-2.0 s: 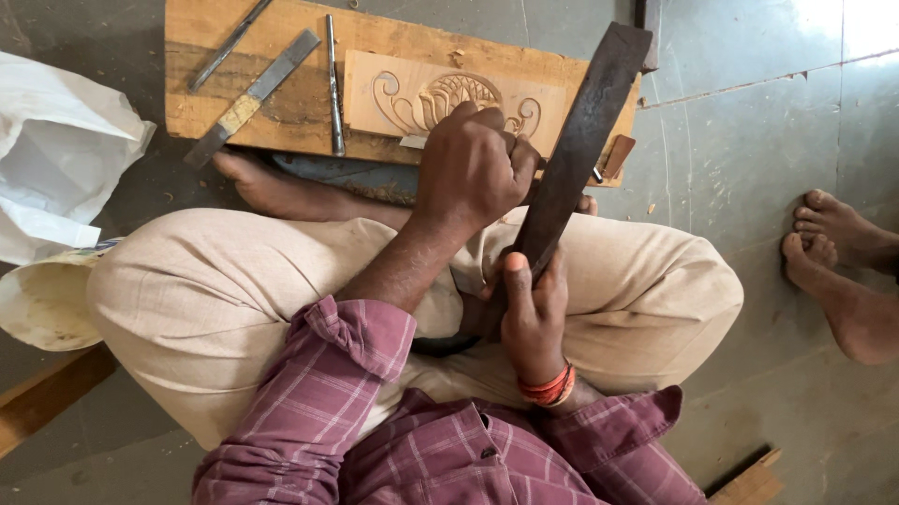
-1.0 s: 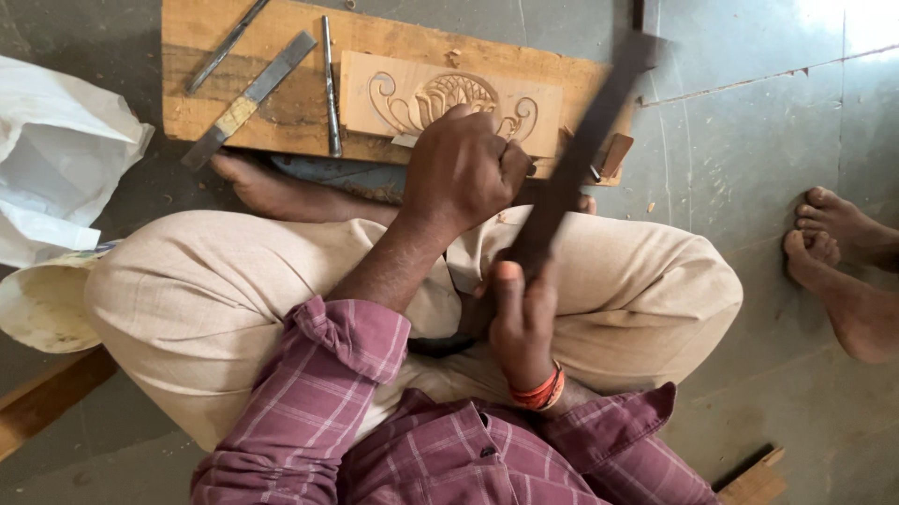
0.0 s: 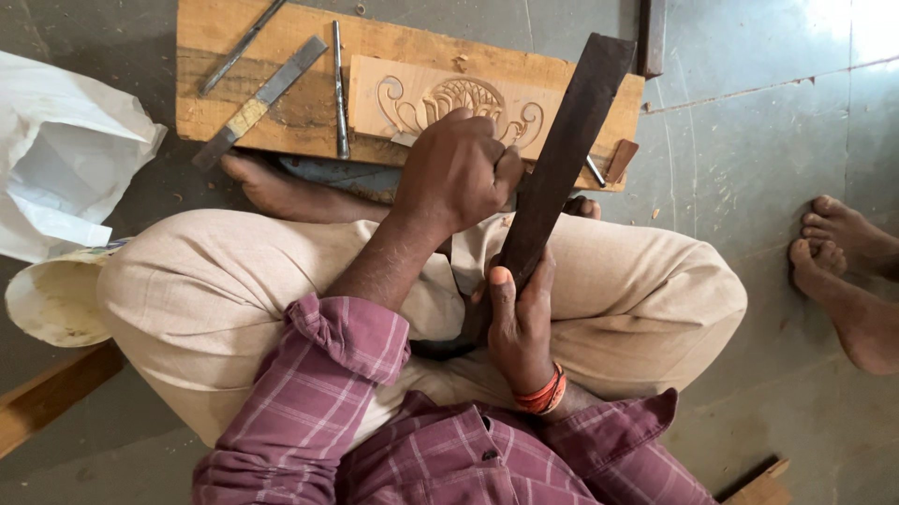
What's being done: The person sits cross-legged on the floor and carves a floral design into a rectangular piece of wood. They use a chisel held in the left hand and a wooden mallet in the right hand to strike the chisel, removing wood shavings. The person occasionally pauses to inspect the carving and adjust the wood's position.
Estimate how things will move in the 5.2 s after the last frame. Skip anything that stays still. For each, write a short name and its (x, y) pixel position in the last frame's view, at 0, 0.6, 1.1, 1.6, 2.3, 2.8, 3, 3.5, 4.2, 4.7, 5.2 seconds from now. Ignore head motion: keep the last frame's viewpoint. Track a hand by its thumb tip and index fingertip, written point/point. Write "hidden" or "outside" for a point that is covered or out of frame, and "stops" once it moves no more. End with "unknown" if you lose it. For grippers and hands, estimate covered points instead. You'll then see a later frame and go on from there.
dark wooden mallet stick: (551, 182) (553, 181) (583, 188) (614, 164) (620, 219) (595, 206) (527, 193) (597, 201) (485, 234) (488, 226) (483, 209)
flat steel chisel: (406, 139) (401, 139) (405, 135) (361, 131) (396, 141) (391, 134) (388, 133) (396, 132) (399, 126) stops
left hand: (512, 148)/(489, 172) (469, 165)/(468, 159) (471, 175)/(470, 162) (409, 176)/(417, 170) (465, 177)/(465, 150) (464, 171)/(462, 160) (461, 179)/(460, 166) (452, 182)/(454, 172) (449, 178)/(452, 169) (447, 175)/(450, 169) (440, 179)/(446, 173)
right hand: (500, 269)/(514, 236) (510, 269)/(516, 246) (509, 263)/(526, 233) (536, 271)/(547, 243) (525, 281)/(516, 242) (506, 262)/(505, 236) (479, 265)/(476, 244) (515, 268)/(524, 238) (539, 180)/(539, 162) (540, 174)/(540, 152) (538, 169)/(539, 147)

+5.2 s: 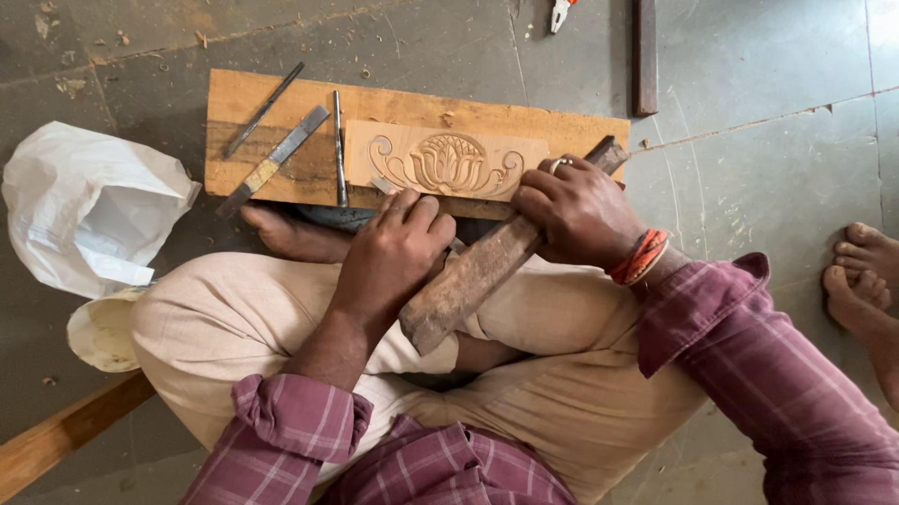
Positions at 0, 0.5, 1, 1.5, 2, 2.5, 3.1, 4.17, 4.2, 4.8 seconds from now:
dark wooden mallet stick: (506, 248) (500, 254) (509, 249) (687, 130) (678, 175) (624, 105) stops
flat steel chisel: (388, 188) (386, 187) (398, 230) (460, 200) (466, 169) (247, 56) (226, 60) (274, 40) (273, 38) (371, 61)
wood block with floral carving: (448, 161) (448, 161) (448, 161) (456, 165) (463, 153) (298, 59) (295, 83) (331, 40) (331, 39) (407, 73)
left hand: (430, 236)/(435, 231) (424, 237)/(425, 236) (368, 214)/(396, 205) (463, 229)/(453, 136) (465, 206)/(458, 113) (324, 89)/(239, 39) (328, 67)/(247, 10) (357, 59)/(274, 8) (358, 61)/(276, 9) (422, 118)/(367, 41)
right hand: (524, 224)/(522, 204) (524, 230)/(522, 213) (532, 208)/(537, 197) (676, 170)/(691, 170) (661, 211)/(683, 209) (679, 169)/(696, 160) (591, 124)/(586, 111) (429, 219)/(429, 177) (420, 210)/(420, 169) (520, 175)/(516, 169)

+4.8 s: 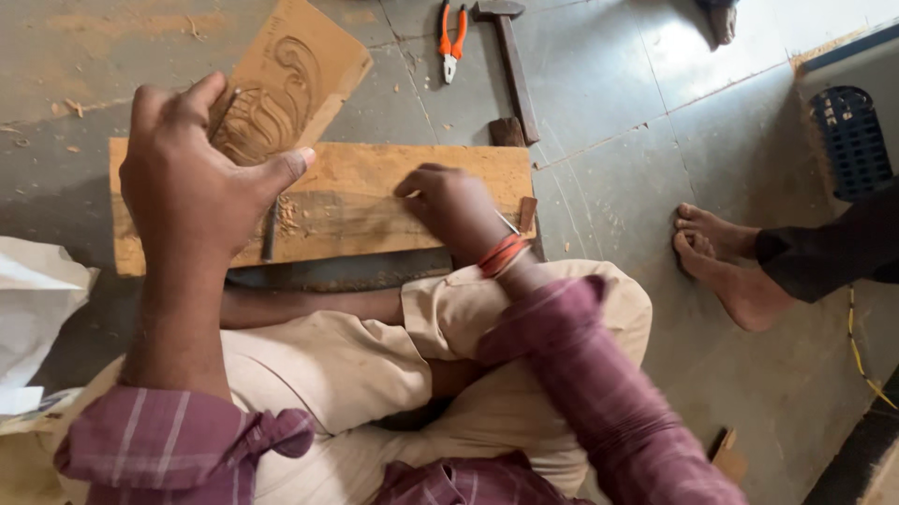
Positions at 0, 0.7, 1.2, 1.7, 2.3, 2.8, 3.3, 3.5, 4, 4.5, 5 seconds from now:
flat steel chisel: (225, 112) (268, 145) (315, 171) (376, 203) (384, 203) (347, 202) (351, 195) (352, 193) (125, 233) (112, 208) (92, 207)
wood block with floral carving: (263, 119) (287, 151) (320, 177) (366, 184) (368, 180) (329, 196) (329, 195) (329, 196) (315, 199) stops
left hand: (297, 163)/(215, 92) (323, 193)/(256, 118) (344, 227)/(312, 133) (331, 205)/(371, 151) (318, 210)/(372, 160) (341, 228)/(321, 156) (354, 242)/(339, 166) (360, 243)/(343, 166) (54, 175)/(131, 173) (138, 199)/(111, 174) (119, 186)/(86, 171)
right hand: (406, 200)/(401, 195) (413, 235)/(394, 200) (487, 165)/(496, 134) (446, 179)/(442, 171) (437, 178)/(434, 169) (435, 210)/(418, 182) (435, 206)/(432, 190) (435, 203)/(435, 198) (473, 143)/(468, 142) (457, 155)/(462, 141) (495, 195)/(500, 191)

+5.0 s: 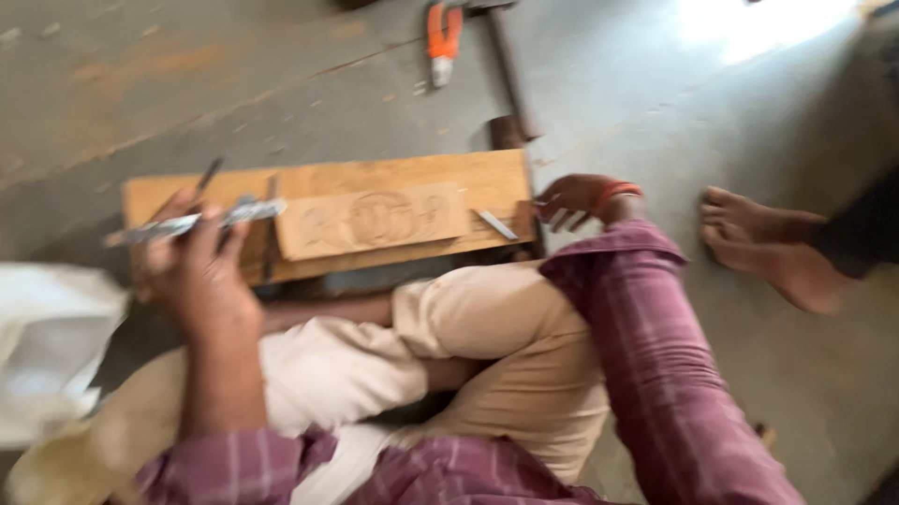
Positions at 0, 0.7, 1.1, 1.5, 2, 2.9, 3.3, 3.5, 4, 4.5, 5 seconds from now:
dark wooden mallet stick: (531, 189) (545, 151) (543, 184) (506, 252) (500, 252) (507, 249) (507, 246) (478, 256) (494, 259) (479, 257) (496, 258)
flat steel chisel: (197, 222) (413, 315) (347, 259) (354, 253) (448, 290) (358, 255) (356, 252) stops
left hand: (218, 203)/(193, 191) (400, 304)/(400, 289) (407, 280)/(406, 253) (411, 268)/(405, 258) (445, 304)/(433, 295) (434, 258)/(435, 251) (432, 255)/(429, 253) (433, 254)/(426, 253) (427, 257)/(424, 256) stops
right hand: (553, 201)/(559, 197) (542, 152)/(543, 164) (537, 223)/(522, 215) (489, 307)/(491, 282) (487, 297)/(487, 279) (498, 292)/(492, 281) (494, 297)/(490, 281) (469, 306)/(471, 295) (476, 303)/(474, 290) (461, 314)/(465, 295) (470, 308)/(468, 303)

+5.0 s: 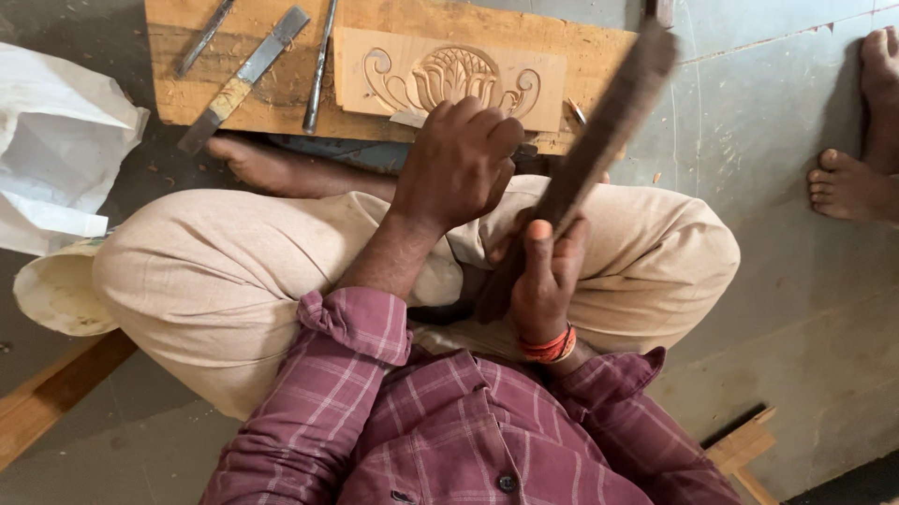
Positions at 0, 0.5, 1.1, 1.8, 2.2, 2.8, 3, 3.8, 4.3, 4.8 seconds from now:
dark wooden mallet stick: (579, 171) (550, 180) (540, 177) (526, 180) (752, 153) (547, 160) (551, 175) (527, 158) (529, 160) (539, 176)
flat steel chisel: (413, 121) (410, 122) (404, 119) (395, 113) (395, 116) (396, 108) (394, 103) (395, 97) (402, 94) (403, 99)
left hand: (502, 157)/(504, 146) (511, 157)/(503, 147) (506, 159)/(497, 148) (459, 146)/(464, 127) (454, 157)/(458, 140) (443, 165)/(448, 146) (444, 159)/(449, 144) (439, 155)/(447, 144) (437, 162)/(447, 151) (451, 157)/(459, 141)
right hand: (539, 222)/(534, 216) (519, 234)/(526, 221) (505, 239)/(513, 228) (492, 240)/(506, 219) (610, 268)/(644, 207) (560, 137)/(553, 117) (562, 142)/(556, 115) (542, 152)/(541, 117) (541, 143)/(541, 120) (558, 152)/(547, 123)

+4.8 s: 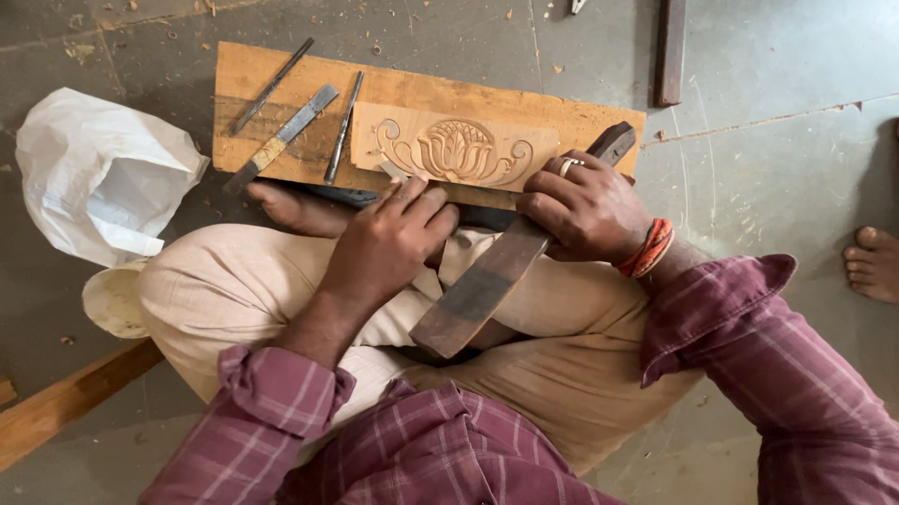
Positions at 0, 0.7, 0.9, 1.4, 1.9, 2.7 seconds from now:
dark wooden mallet stick: (517, 245) (513, 250) (509, 236) (501, 231) (496, 236) (489, 251)
flat steel chisel: (396, 173) (395, 172) (392, 172) (389, 169) (400, 174) (402, 203)
left hand: (436, 223)/(444, 210) (429, 221)/(441, 212) (426, 222)/(435, 215) (418, 219)/(433, 212) (406, 225)/(425, 220) (396, 225)/(413, 222)
right hand: (539, 224)/(524, 199) (528, 228)/(515, 204) (531, 224)/(520, 201) (519, 220)/(517, 198) (517, 225)/(518, 205) (507, 242)/(515, 232)

